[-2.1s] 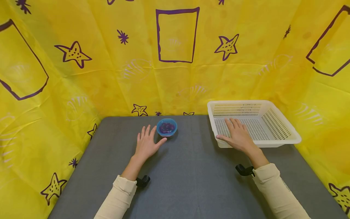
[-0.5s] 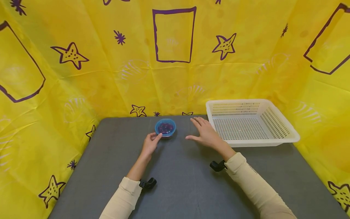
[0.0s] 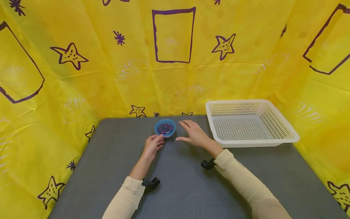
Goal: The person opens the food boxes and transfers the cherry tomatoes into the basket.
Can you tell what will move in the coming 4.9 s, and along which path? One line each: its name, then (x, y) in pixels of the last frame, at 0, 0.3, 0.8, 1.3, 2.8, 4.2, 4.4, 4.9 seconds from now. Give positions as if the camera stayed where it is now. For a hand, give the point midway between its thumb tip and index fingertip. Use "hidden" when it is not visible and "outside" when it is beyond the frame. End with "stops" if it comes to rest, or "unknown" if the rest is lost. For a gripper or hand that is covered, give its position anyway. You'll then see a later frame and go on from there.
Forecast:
right hand: (176, 131) (171, 131) (167, 135) (167, 136) (168, 135) (167, 134) (168, 133) (169, 130)

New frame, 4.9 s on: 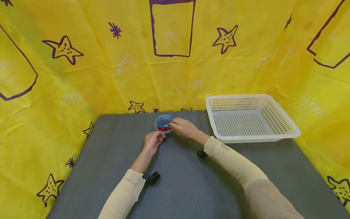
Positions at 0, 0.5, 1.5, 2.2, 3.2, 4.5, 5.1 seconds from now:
round blue plastic lid: (165, 122) (167, 120) (178, 124) (185, 139) (190, 155) (190, 160) (190, 160)
right hand: (168, 127) (171, 122) (180, 120) (186, 132) (190, 145) (189, 145) (181, 135)

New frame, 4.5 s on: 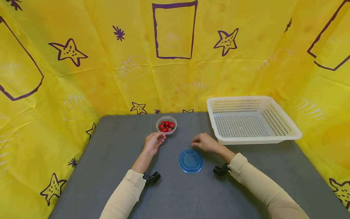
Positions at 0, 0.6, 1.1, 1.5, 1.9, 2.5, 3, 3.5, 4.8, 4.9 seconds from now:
right hand: (190, 146) (183, 136) (177, 130) (173, 126) (169, 127) (169, 127) (168, 129) (168, 128) (169, 125) (169, 125)

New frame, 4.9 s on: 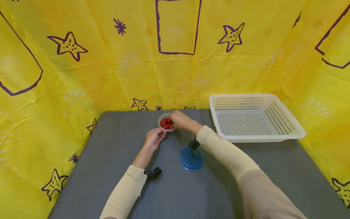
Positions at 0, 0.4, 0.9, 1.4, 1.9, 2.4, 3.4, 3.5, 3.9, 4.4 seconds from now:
red cherry tomato: hidden (172, 118) (180, 111) (193, 104) (207, 99) (216, 99) hidden hidden hidden (219, 114)
right hand: (171, 123) (171, 121) (180, 114) (192, 106) (205, 100) (215, 100) (219, 110) (219, 111) (218, 113) (220, 106)

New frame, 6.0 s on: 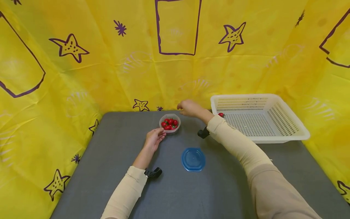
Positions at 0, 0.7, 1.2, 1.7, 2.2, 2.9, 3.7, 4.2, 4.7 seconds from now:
red cherry tomato: hidden hidden hidden hidden (168, 120) (170, 118) (175, 113) (182, 107) (189, 101)
right hand: (176, 112) (168, 119) (167, 122) (167, 122) (167, 122) (166, 121) (171, 115) (178, 110) (187, 104)

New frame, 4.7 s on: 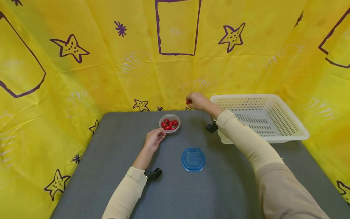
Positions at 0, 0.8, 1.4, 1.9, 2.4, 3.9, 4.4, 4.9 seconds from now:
red cherry tomato: (189, 102) (201, 96) (212, 94) (221, 96) (227, 100) (229, 114) stops
right hand: (187, 104) (199, 98) (209, 96) (219, 97) (226, 102) (229, 112) (223, 102) (208, 102)

